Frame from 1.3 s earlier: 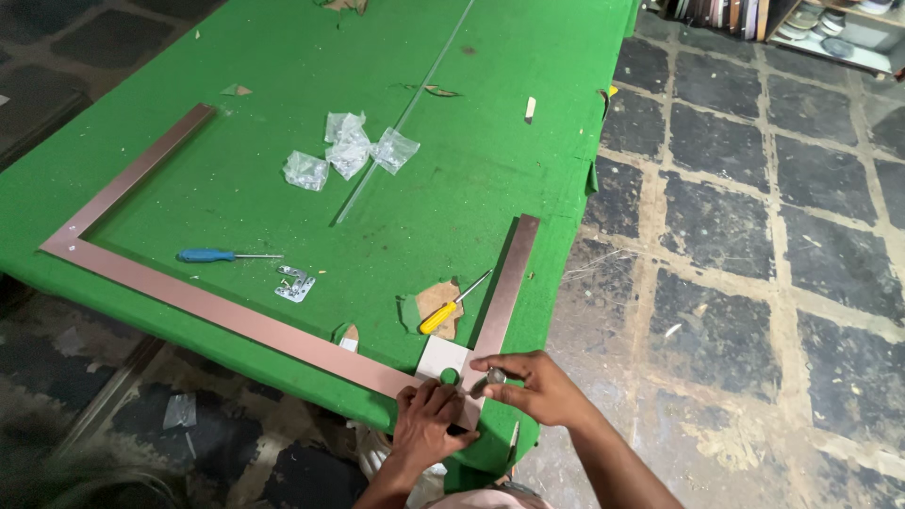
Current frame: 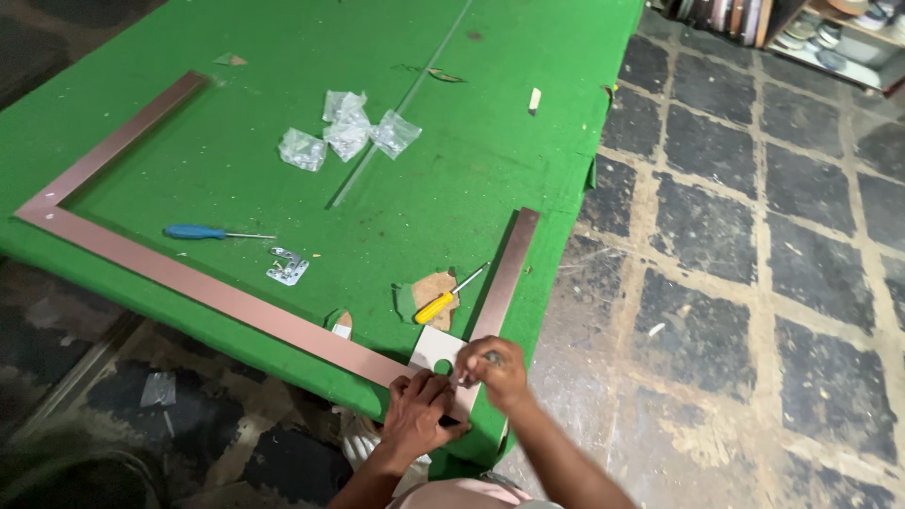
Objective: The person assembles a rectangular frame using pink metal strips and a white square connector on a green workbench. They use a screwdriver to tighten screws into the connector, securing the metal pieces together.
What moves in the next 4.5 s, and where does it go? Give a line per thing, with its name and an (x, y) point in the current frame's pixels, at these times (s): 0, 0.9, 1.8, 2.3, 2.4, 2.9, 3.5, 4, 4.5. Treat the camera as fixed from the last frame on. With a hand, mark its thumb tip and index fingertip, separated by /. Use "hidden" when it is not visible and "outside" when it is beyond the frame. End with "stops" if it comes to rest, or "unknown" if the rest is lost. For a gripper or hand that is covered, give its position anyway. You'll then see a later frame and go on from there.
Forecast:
silver metal screwdriver: (485, 365) (494, 368) (492, 383) (488, 364) (488, 366) (478, 367) (484, 368) (484, 369) (502, 368)
left hand: (464, 430)/(452, 390) (464, 430)/(452, 388) (473, 437)/(460, 400) (478, 434)/(463, 395) stops
right hand: (477, 359)/(470, 357) (479, 364)/(499, 357) (486, 391)/(477, 378) (512, 361)/(492, 356) (509, 357)/(496, 356) (499, 366)/(485, 360) (509, 359)/(490, 352) (503, 359)/(490, 336) (505, 349)/(525, 352)

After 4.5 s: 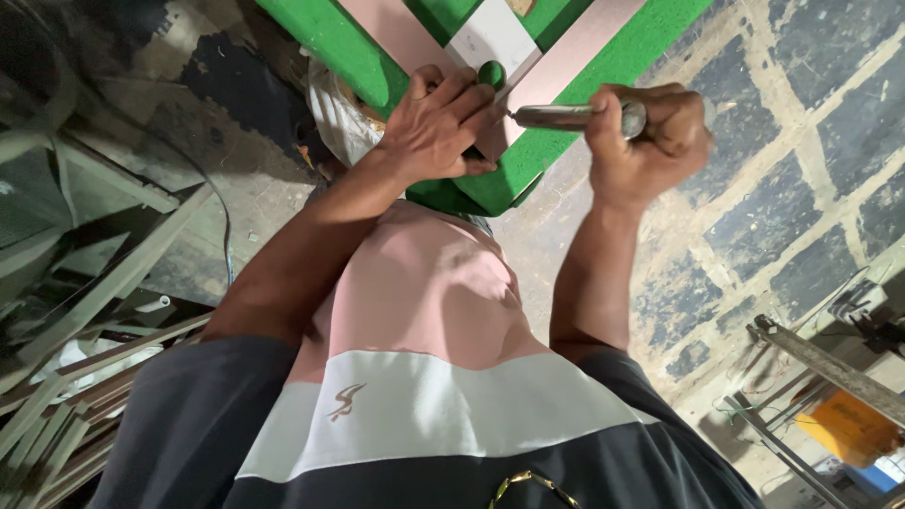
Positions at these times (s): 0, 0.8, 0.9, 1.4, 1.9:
silver metal screwdriver: (577, 117) (596, 141) (597, 145) (605, 139) (591, 137)
left hand: (486, 171)/(495, 98) (496, 184)/(502, 134) stops
right hand: (603, 95)/(620, 109) (655, 157)/(632, 147) (654, 148)/(637, 145) (675, 145)/(662, 150) (644, 164)/(626, 163)

